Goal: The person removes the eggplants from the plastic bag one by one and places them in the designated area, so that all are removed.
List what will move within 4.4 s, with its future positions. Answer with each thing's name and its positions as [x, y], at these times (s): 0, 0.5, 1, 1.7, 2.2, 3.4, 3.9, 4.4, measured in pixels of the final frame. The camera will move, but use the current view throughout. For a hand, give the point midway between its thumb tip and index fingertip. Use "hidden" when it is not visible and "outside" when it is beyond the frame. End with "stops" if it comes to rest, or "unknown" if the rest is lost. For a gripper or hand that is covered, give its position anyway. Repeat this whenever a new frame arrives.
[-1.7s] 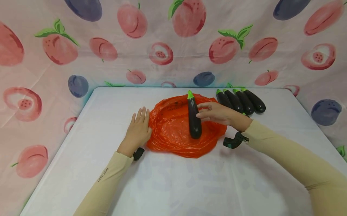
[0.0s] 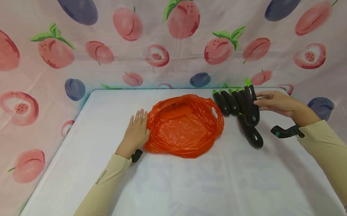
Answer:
dark purple eggplant with green stem: [251, 104] [262, 111] [264, 119] [263, 125] [263, 127] stops
right hand: [252, 99] [262, 106] [264, 114] [262, 119] [262, 121] [261, 120] [263, 113] [250, 106]

